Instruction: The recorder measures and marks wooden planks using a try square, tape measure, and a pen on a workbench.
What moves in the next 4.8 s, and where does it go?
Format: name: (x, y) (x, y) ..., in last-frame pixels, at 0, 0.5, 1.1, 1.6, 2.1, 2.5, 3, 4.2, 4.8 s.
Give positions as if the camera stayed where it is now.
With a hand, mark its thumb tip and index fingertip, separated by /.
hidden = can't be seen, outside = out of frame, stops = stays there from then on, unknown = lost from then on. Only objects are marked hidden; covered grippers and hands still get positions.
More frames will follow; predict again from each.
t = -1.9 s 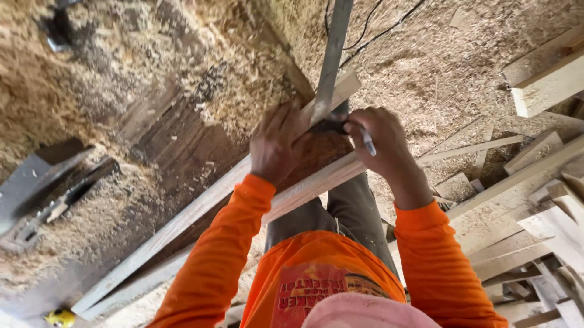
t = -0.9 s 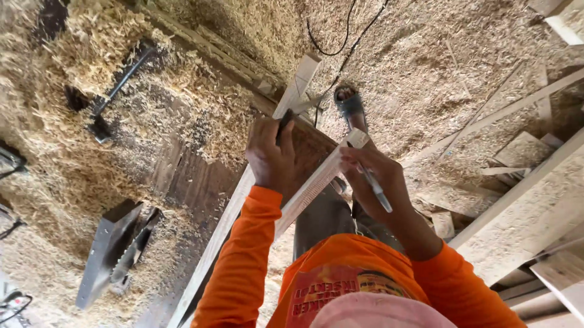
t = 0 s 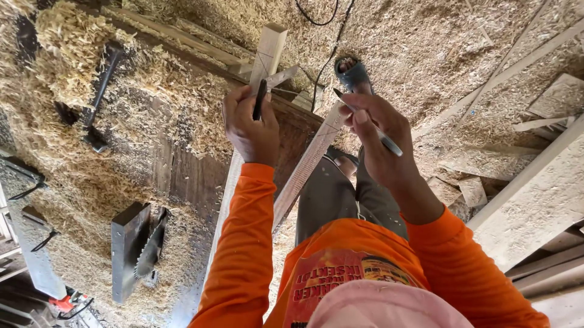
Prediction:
steel try square with black handle: (272, 82) (272, 81) (269, 84) (262, 124) (275, 116) (294, 84) (298, 72) stops
clear ballpoint pen: (376, 132) (329, 87) (312, 80) (406, 71) (346, 92) (363, 30) (367, 27) (353, 20) (352, 21)
long pale wooden plank: (278, 211) (278, 211) (278, 211) (278, 211) (213, 220) (214, 198) (225, 178) (221, 174) (221, 174)
left hand: (263, 98)/(260, 99) (262, 97)/(261, 101) (263, 93)/(259, 100) (261, 118)/(258, 115) (284, 154)/(273, 131) (307, 111)/(300, 94) (312, 98)/(305, 81) stops
right hand: (360, 110)/(349, 103) (316, 77)/(307, 71) (308, 67)/(294, 72) (399, 56)/(377, 54) (328, 99)/(327, 93) (342, 39)/(343, 36) (352, 35)/(353, 33) (336, 32)/(339, 31) (335, 32)/(339, 30)

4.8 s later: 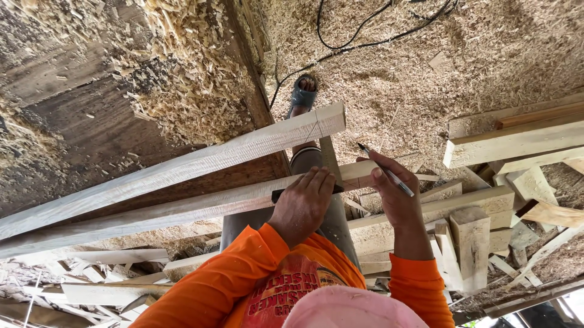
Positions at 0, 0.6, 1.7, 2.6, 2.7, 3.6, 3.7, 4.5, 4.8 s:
clear ballpoint pen: (387, 170) (387, 171) (375, 141) (376, 147) (376, 148) (374, 147) (374, 147) (366, 145) (364, 146)
right hand: (376, 170)/(370, 154) (376, 169)/(371, 154) (366, 139)/(358, 149) (363, 144)/(365, 160) (364, 143)/(364, 156) (361, 144)/(367, 165) (361, 143)/(365, 162) (356, 140)/(360, 160) (351, 144)/(360, 165)

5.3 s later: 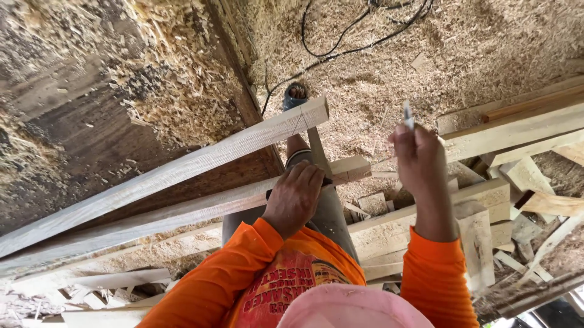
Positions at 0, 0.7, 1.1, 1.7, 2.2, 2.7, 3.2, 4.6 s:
steel try square with black handle: (318, 155) (110, 325) outside outside (111, 302) (23, 312) outside outside
clear ballpoint pen: (408, 118) (360, 143) (290, 238) outside (155, 327) outside outside outside
long pale wooden plank: (193, 210) (171, 189) (164, 186) (164, 186) (160, 173) (139, 218) (50, 290) outside
left hand: (322, 187)/(323, 171) (128, 316)/(133, 298) outside outside (13, 279)/outside (9, 296)/outside outside outside
right hand: (399, 128)/(387, 142) (362, 122)/(340, 143) (259, 224)/(259, 214) outside outside outside outside outside

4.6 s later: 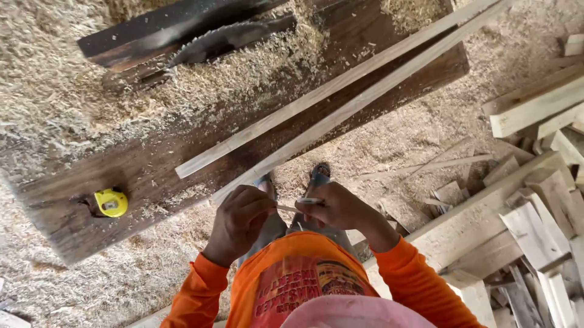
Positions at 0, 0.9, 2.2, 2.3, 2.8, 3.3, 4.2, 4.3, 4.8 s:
steel try square with black handle: (285, 208) (290, 180) (275, 198) (277, 184) (270, 172) (262, 186) (258, 192) stops
clear ballpoint pen: (309, 201) (326, 197) (285, 144) (285, 132) (263, 116) (262, 123) stops
long pale wooden plank: (365, 99) (365, 97) (337, 121) (337, 121) (337, 121) (291, 148) (287, 145) (289, 144) (290, 140)
left hand: (273, 214)/(274, 209) (235, 191)/(229, 183) (269, 202)/(250, 189) (236, 207)/(223, 206) (290, 162)/(282, 169) (268, 160)/(270, 162) (263, 163)/(264, 160) stops
right hand: (300, 210)/(309, 219) (309, 197)/(326, 203) (283, 167)/(290, 166) (287, 154)/(293, 153) (270, 133)/(266, 137) (265, 140)/(268, 136) (267, 147)/(264, 144) stops

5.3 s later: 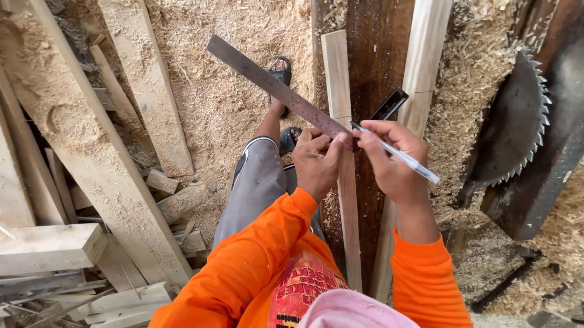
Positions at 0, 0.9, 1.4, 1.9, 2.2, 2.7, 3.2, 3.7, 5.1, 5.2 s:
steel try square with black handle: (297, 104) (293, 101) (312, 91) (571, 138) (466, 79) (475, 71) (460, 62) (460, 70) stops
clear ballpoint pen: (397, 153) (393, 150) (474, 200) (577, 182) (468, 125) (452, 139) (430, 143) (430, 148) stops
left hand: (343, 138)/(343, 135) (343, 137)/(341, 133) (345, 130)/(344, 145) (415, 191)/(393, 187) (402, 136)/(398, 135) (417, 120)/(407, 125) (401, 121)/(392, 126) stops
right hand: (375, 129)/(366, 125) (360, 135)/(361, 128) (448, 155)/(460, 131) (550, 148)/(533, 124) (441, 95)/(447, 95) (440, 107)/(439, 107) (422, 108)/(420, 110) (422, 112)/(420, 112) stops

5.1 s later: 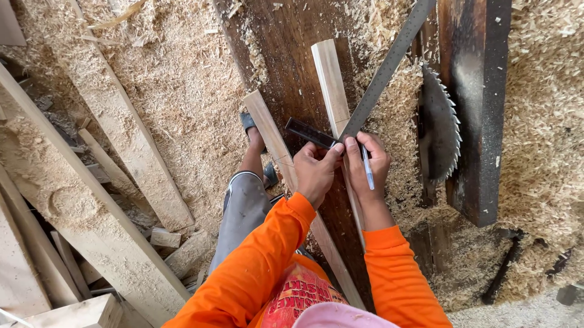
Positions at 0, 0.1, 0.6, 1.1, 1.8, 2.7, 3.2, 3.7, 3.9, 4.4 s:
steel try square with black handle: (370, 97) (370, 96) (369, 97) (370, 99) (369, 98) (371, 95) (368, 105) (376, 88) stops
clear ballpoint pen: (367, 167) (366, 166) (366, 167) (368, 168) (361, 171) (363, 170) (385, 174) (392, 91) (384, 86) (379, 83)
left hand: (339, 144)/(335, 147) (339, 144)/(335, 147) (340, 146)/(334, 150) (338, 145)/(335, 149) (326, 156)/(314, 168) (335, 143)/(332, 148) stops
right hand: (349, 138)/(351, 135) (349, 138)/(351, 134) (350, 138)/(350, 134) (350, 139)/(353, 135) (354, 147)/(351, 154) (358, 152)/(360, 142) (366, 151)/(364, 137) (358, 104)/(360, 107) (350, 104)/(354, 108) (348, 102)/(353, 105)

